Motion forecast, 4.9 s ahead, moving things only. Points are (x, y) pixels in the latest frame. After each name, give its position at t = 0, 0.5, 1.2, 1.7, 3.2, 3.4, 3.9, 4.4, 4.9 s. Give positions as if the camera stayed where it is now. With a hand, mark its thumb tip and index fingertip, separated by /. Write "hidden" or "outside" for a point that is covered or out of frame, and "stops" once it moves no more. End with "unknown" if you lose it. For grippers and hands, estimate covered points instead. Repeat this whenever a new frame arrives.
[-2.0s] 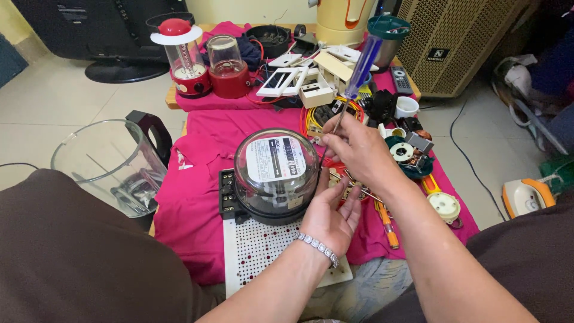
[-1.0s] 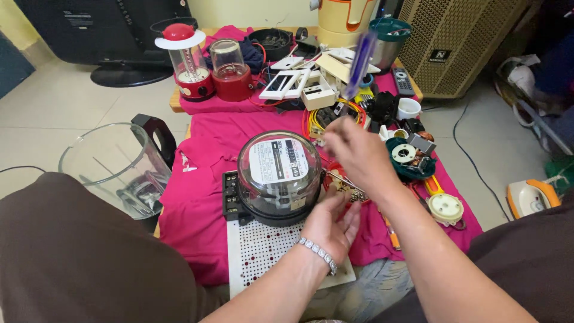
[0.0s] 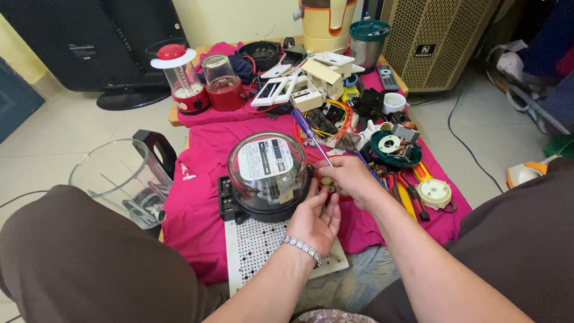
blue-handled screwdriver: (313, 138) (313, 143) (311, 145) (315, 146) (226, 118) stops
left hand: (325, 194)/(316, 179) (309, 221)/(317, 218) (218, 193)/(220, 184) (227, 185)/(226, 186) (229, 188)/(230, 182) stops
right hand: (319, 171)/(317, 166) (318, 176)/(313, 171) (305, 170)/(308, 170) (309, 171)/(313, 171) (219, 153)/(221, 149) (219, 155)/(219, 150) stops

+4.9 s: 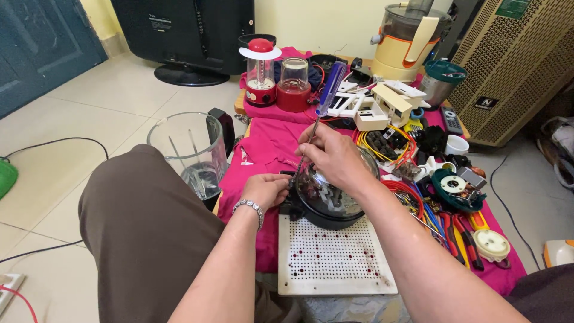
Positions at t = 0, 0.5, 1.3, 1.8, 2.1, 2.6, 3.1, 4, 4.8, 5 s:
blue-handled screwdriver: (318, 118) (311, 120) (305, 119) (299, 118) (303, 119) (305, 123) (301, 121) (299, 125) (300, 120) (300, 120)
right hand: (305, 150)/(300, 143) (298, 154)/(295, 147) (310, 112)/(305, 88) (290, 117)/(299, 101) (298, 121)/(294, 106) (298, 128)/(293, 96) (282, 127)/(297, 112) (281, 124)/(298, 111) (284, 118)/(309, 105) (283, 121)/(299, 107)

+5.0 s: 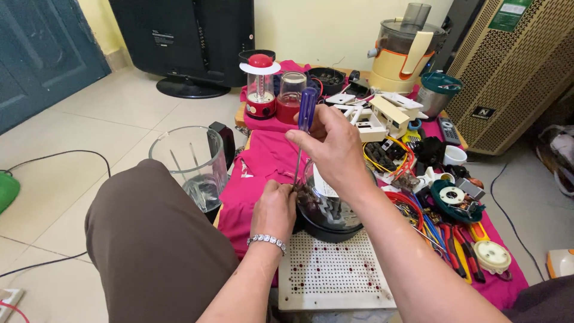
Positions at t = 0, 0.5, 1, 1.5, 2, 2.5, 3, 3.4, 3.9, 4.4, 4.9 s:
left hand: (293, 197)/(292, 192) (294, 196)/(293, 191) (291, 190)/(299, 176) (293, 182)/(291, 175) (294, 182)/(291, 176) (294, 181)/(290, 178) (295, 180)/(294, 179) stops
right hand: (284, 136)/(299, 123) (283, 130)/(311, 127) (289, 126)/(313, 126) (290, 82)/(288, 73) (287, 64)/(279, 92) (297, 62)/(290, 92) (277, 63)/(275, 93) (281, 61)/(278, 106) (273, 87)/(269, 85) (266, 85)/(254, 79) (270, 84)/(257, 95)

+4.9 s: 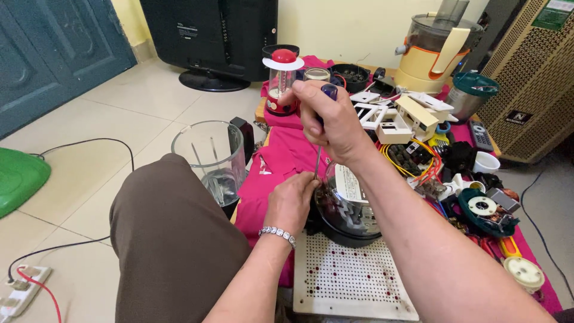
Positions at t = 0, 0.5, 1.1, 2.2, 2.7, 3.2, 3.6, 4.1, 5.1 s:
blue-handled screwdriver: (321, 138) (324, 135) (325, 137) (320, 131) (310, 139) (328, 136) (318, 142) (444, 145) (479, 145)
left hand: (314, 183)/(316, 182) (314, 183)/(316, 180) (313, 186)/(316, 182) (311, 190)/(312, 185) (312, 193)/(311, 190) (315, 193)/(315, 189) (315, 191)/(314, 190) (364, 209)/(360, 191) (420, 201)/(416, 191)
right hand: (300, 82)/(286, 93) (311, 68)/(300, 96) (309, 81)/(310, 105) (293, 88)/(280, 103) (277, 100)/(270, 98) (314, 70)/(304, 68) (293, 127)/(292, 111) (476, 91)/(447, 106) (502, 96)/(477, 121)

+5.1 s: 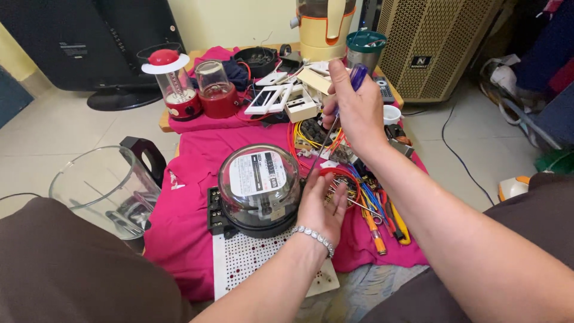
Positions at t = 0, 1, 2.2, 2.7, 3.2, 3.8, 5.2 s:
blue-handled screwdriver: (338, 117) (330, 112) (311, 120) (309, 119) (311, 117) (303, 112) (312, 116)
left hand: (320, 179)/(317, 170) (322, 176)/(320, 170) (305, 165)/(316, 162) (304, 164)/(313, 162) (304, 166)/(311, 166) stops
right hand: (338, 64)/(333, 93) (315, 140)/(311, 135) (302, 147)/(301, 143) (301, 145)/(299, 142) (303, 144)/(300, 142) (289, 49)/(287, 82) (301, 113)/(304, 101)

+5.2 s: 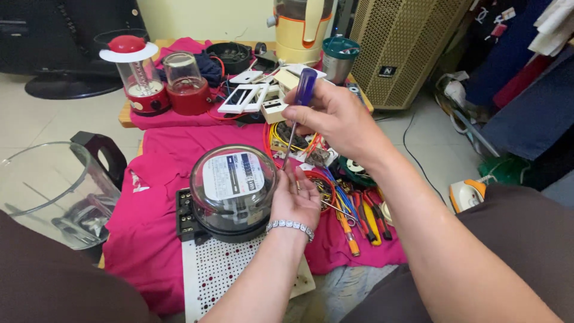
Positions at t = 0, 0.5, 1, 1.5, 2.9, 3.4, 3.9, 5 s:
blue-handled screwdriver: (297, 117) (297, 123) (301, 149) (284, 165) (292, 185) (295, 183) (294, 185) (313, 162)
left hand: (280, 169)/(288, 164) (287, 171)/(292, 168) (286, 223)/(293, 216) (278, 221)/(284, 216) (185, 212)/(188, 198) (186, 206)/(186, 206) (180, 203)/(185, 210) (186, 202)/(186, 205)
right hand: (286, 113)/(289, 100) (285, 117)/(291, 114) (297, 166)/(294, 167) (284, 190)/(279, 185) (289, 210)/(280, 189) (282, 198)/(279, 183) (280, 188)/(278, 186) (296, 166)/(296, 166)

